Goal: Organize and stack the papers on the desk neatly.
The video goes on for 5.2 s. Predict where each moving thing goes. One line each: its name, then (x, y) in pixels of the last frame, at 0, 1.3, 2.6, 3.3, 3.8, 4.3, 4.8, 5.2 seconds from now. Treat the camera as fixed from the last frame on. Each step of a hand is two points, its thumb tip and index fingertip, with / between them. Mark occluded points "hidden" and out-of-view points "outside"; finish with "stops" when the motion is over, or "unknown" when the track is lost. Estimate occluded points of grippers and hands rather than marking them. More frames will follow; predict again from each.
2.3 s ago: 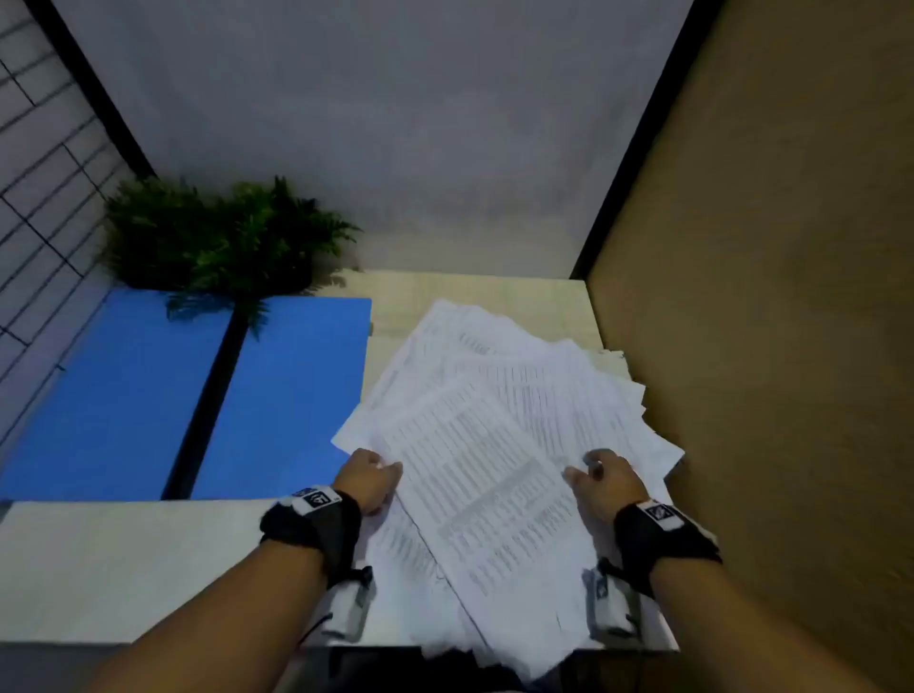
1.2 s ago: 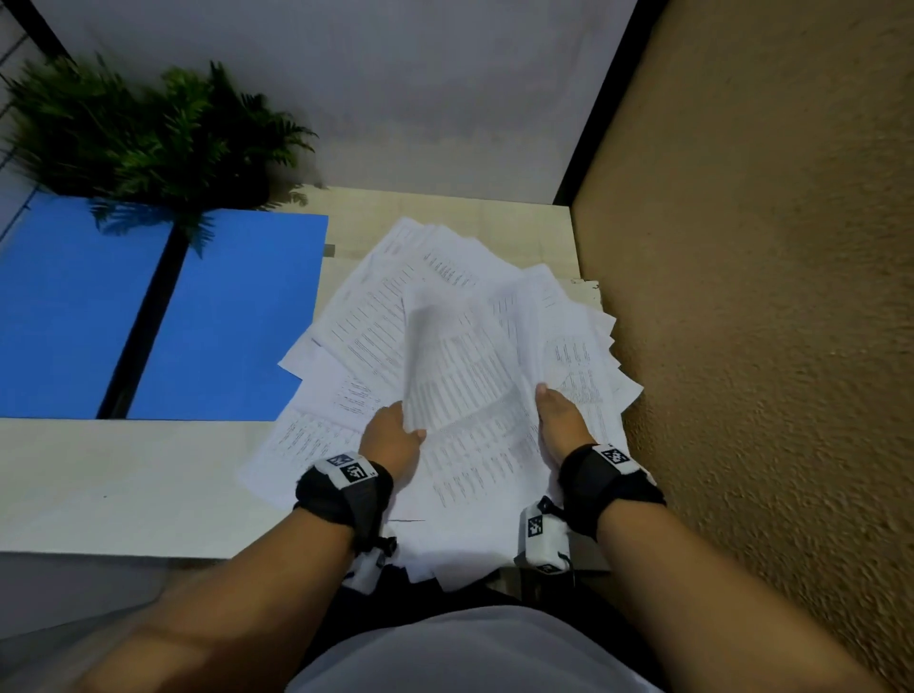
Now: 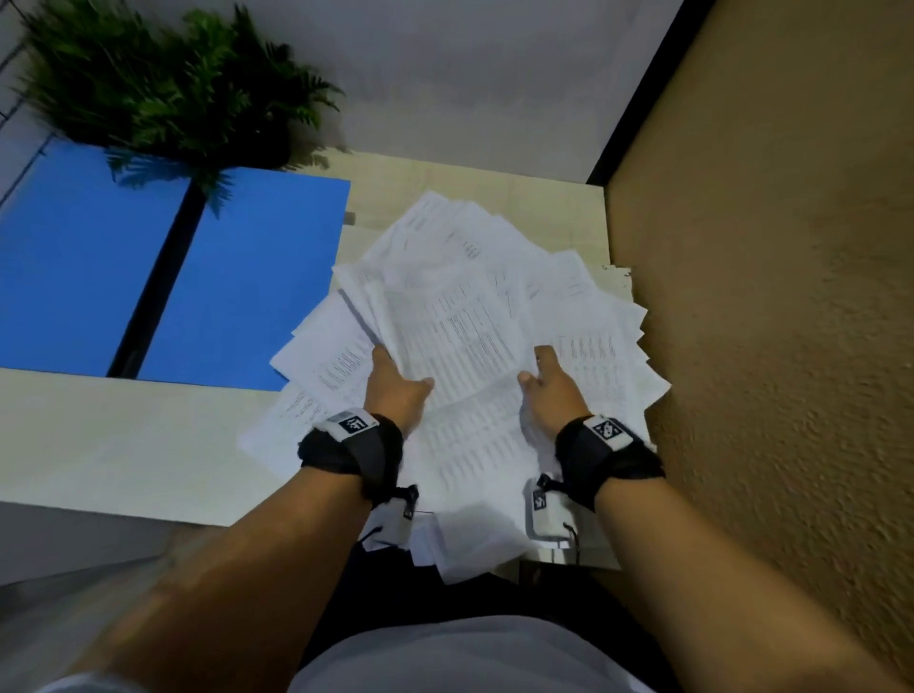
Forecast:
stack of printed papers: (460, 407) (508, 420) (402, 410) (422, 424) (409, 423) (430, 434) (422, 431) (375, 395)
few printed sheets: hidden hidden hidden (582, 342) (568, 328) (692, 193) hidden hidden
left hand: (437, 369)/(392, 347) (360, 388)/(290, 385) (346, 394)/(333, 376) (377, 408)/(363, 386) (357, 424)/(363, 382) (384, 432)/(366, 348) (376, 407)/(364, 389) (305, 368)/(300, 365)
right hand: (527, 371)/(532, 349) (570, 415)/(574, 393) (515, 355)/(548, 345) (514, 353)/(509, 357) (540, 365)/(550, 383) (731, 267)/(742, 240) (479, 399)/(482, 370) (504, 384)/(511, 383)

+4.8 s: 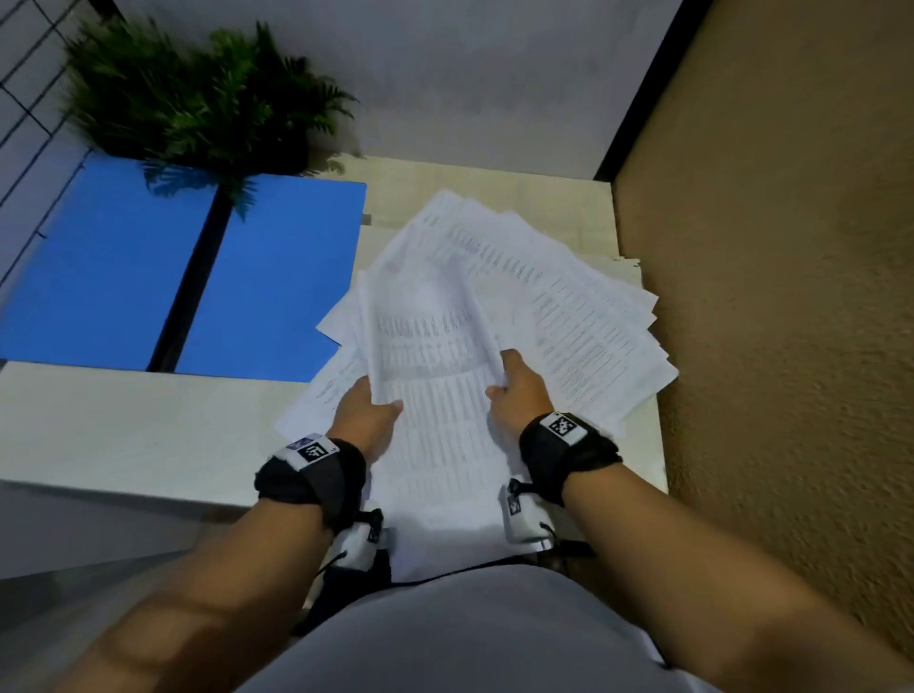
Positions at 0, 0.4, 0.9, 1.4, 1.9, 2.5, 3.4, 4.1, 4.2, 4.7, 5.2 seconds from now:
stack of printed papers: (443, 417) (397, 385) (413, 390) (436, 399) (446, 411) (431, 398) (436, 405) (467, 377) (459, 380) (439, 425) (470, 402)
bunch of printed sheets: hidden hidden hidden hidden (588, 349) (588, 349) (592, 353) (615, 388) (632, 376) (595, 285) hidden
left hand: (398, 395)/(386, 379) (331, 359)/(325, 357) (356, 357)/(360, 365) (375, 383)/(381, 366) (409, 382)/(378, 374) (389, 385)/(373, 379) (390, 395)/(374, 381) (421, 359)/(404, 350) (410, 366)/(387, 353) (409, 359)/(401, 354) (403, 361)/(393, 363)
right hand: (497, 385)/(498, 358) (520, 371)/(526, 371) (527, 358)/(533, 368) (536, 348)/(533, 347) (490, 385)/(503, 379) (579, 380)/(624, 388) (632, 364)/(634, 343) (651, 385)/(655, 364) (693, 366)/(684, 343) (642, 316)/(651, 306) (560, 372)/(568, 368)

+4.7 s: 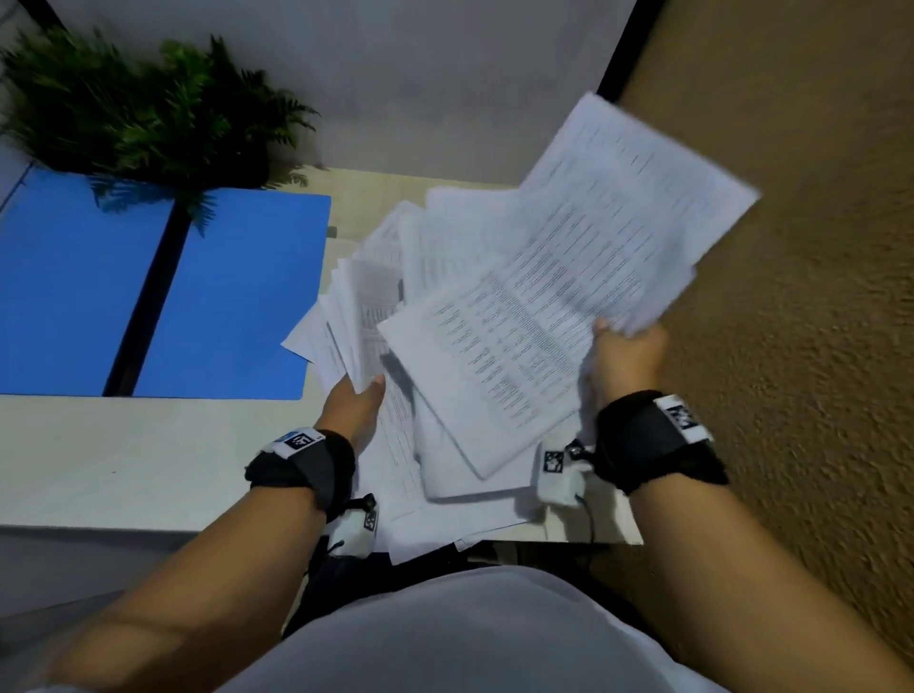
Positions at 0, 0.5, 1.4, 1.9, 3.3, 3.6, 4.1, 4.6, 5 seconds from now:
stack of printed papers: (414, 436) (444, 411) (411, 403) (401, 399) (455, 401) (473, 410) (467, 411) (462, 414) (443, 410)
left hand: (381, 371)/(373, 366) (375, 373)/(364, 376) (353, 391)/(335, 377) (333, 376)/(329, 372) (438, 378)/(424, 357) (349, 371)/(327, 376) (400, 363)/(407, 358) (411, 359)/(415, 373) (404, 403)/(390, 383)
right hand: (603, 321)/(611, 310) (530, 377)/(537, 373) (515, 343)/(538, 330) (532, 361)/(522, 361) (493, 380)/(498, 364) (518, 389)/(524, 381) (513, 384)/(511, 362) (518, 356)/(509, 346) (483, 354)/(490, 344)

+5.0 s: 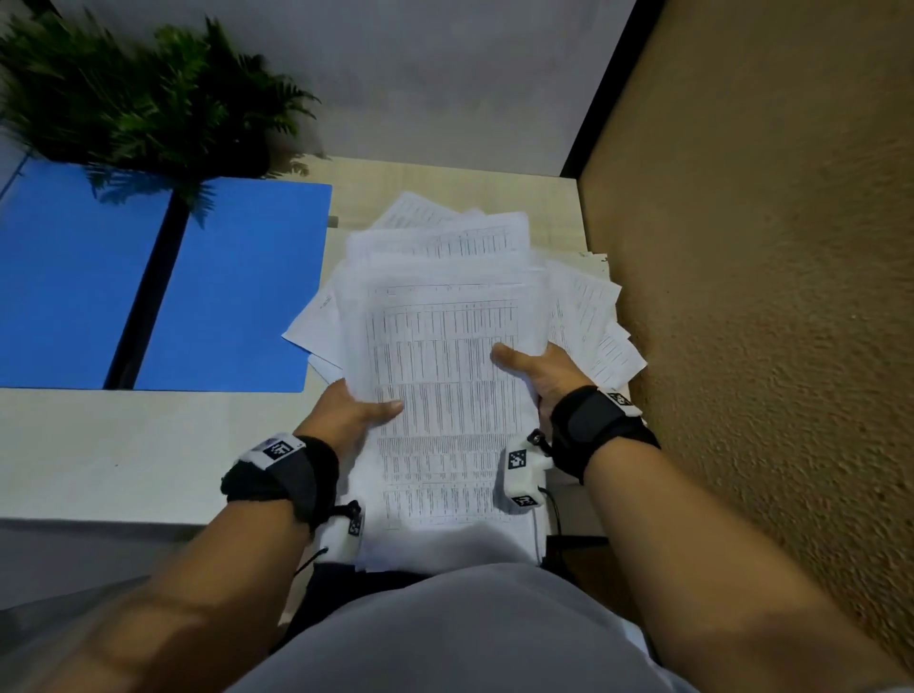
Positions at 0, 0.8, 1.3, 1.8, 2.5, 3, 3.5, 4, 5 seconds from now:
stack of printed papers: (446, 403) (414, 418) (423, 420) (431, 423) (403, 399) (429, 342) (418, 351) (434, 412) (397, 421)
bunch of printed sheets: (586, 321) (575, 319) (699, 190) hidden hidden hidden hidden hidden hidden
left hand: (406, 396)/(392, 375) (356, 403)/(346, 381) (369, 402)/(360, 380) (384, 389)/(344, 373) (351, 384)/(336, 355) (378, 288)/(363, 288) (365, 302)/(358, 293) (376, 366)/(363, 366) (345, 416)/(331, 387)
right hand: (486, 345)/(494, 336) (612, 334)/(615, 334) (777, 227)/(784, 209) (487, 370)/(505, 359) (551, 332)/(590, 339) (547, 380)/(545, 371) (550, 368)/(546, 364) (478, 364)/(487, 363) (478, 337)/(492, 344)

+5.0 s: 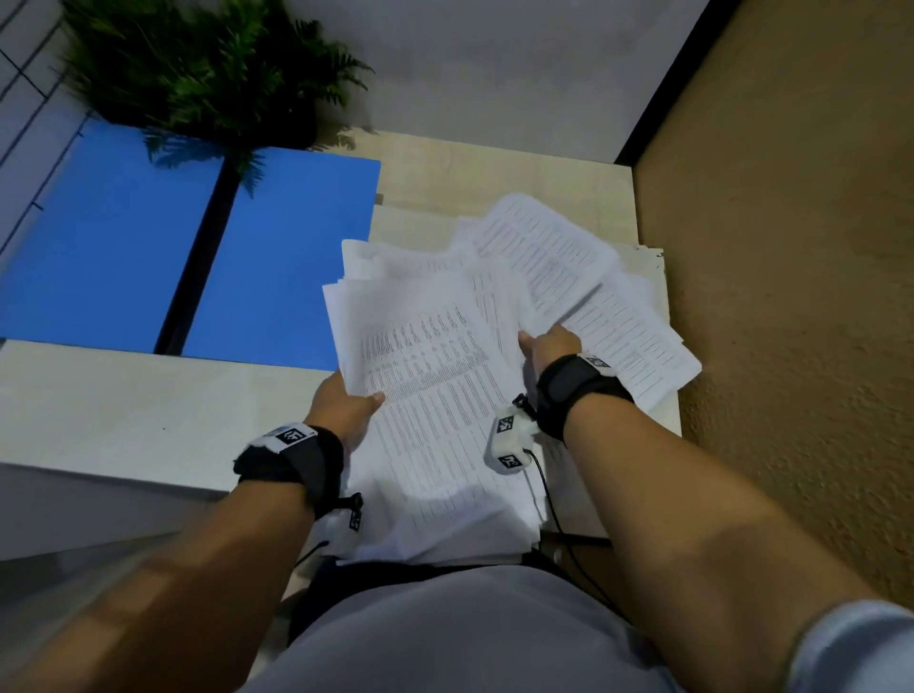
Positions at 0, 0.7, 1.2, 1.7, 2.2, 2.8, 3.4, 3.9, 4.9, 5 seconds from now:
stack of printed papers: (436, 407) (448, 401) (460, 404) (461, 411) (466, 416) (458, 390) (461, 400) (464, 401) (462, 421) (462, 421)
bunch of printed sheets: (550, 264) (603, 304) (603, 364) (702, 256) (494, 359) hidden hidden hidden hidden hidden
bunch of printed sheets: hidden hidden hidden hidden hidden (609, 306) (591, 318) (677, 200) (539, 357) (542, 358)
left hand: (385, 398)/(371, 367) (400, 379)/(395, 347) (412, 379)/(402, 358) (414, 385)/(401, 363) (408, 326)/(384, 357) (399, 401)/(397, 367) (408, 398)/(393, 377) (409, 399)/(383, 376) (401, 351)/(395, 350) (405, 356)/(400, 359)
right hand: (524, 328)/(536, 336) (625, 349)/(622, 354) (646, 383)/(655, 366) (755, 309)/(757, 291) (560, 337)/(561, 335) (555, 377)/(556, 380) (602, 348)/(627, 356) (756, 265)/(768, 239) (575, 398)/(587, 407) (581, 395)/(600, 408)

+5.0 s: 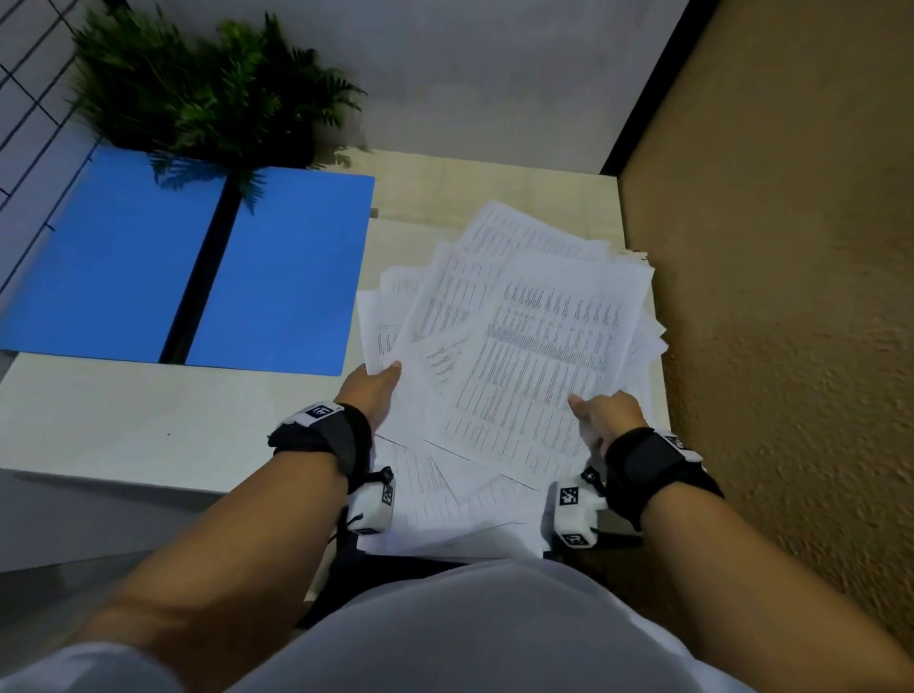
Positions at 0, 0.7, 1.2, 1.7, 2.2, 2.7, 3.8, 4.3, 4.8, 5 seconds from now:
stack of printed papers: (457, 421) (467, 430) (479, 410) (483, 399) (492, 396) (475, 396) (455, 406) (445, 385) (446, 398) (420, 393)
bunch of printed sheets: (531, 357) (581, 309) (530, 351) (530, 342) hidden hidden hidden hidden hidden hidden
loose printed sheets: hidden hidden hidden hidden hidden (601, 282) (601, 282) (601, 282) (621, 264) (583, 350)
left hand: (400, 359)/(396, 364) (408, 411)/(404, 375) (380, 340)/(378, 346) (408, 345)/(401, 349) (417, 366)/(388, 385) (382, 304)/(394, 360) (415, 414)/(410, 390) (392, 417)/(393, 394) (392, 427)/(393, 402) (368, 425)/(371, 397)
right hand: (571, 393)/(590, 406) (623, 357)/(628, 350) (589, 373)/(594, 365) (586, 370)/(582, 368) (596, 337)/(590, 346) (552, 332)/(543, 325) (548, 319)/(537, 323) (556, 311)/(552, 305) (632, 308)/(638, 306) (627, 337)/(638, 341)

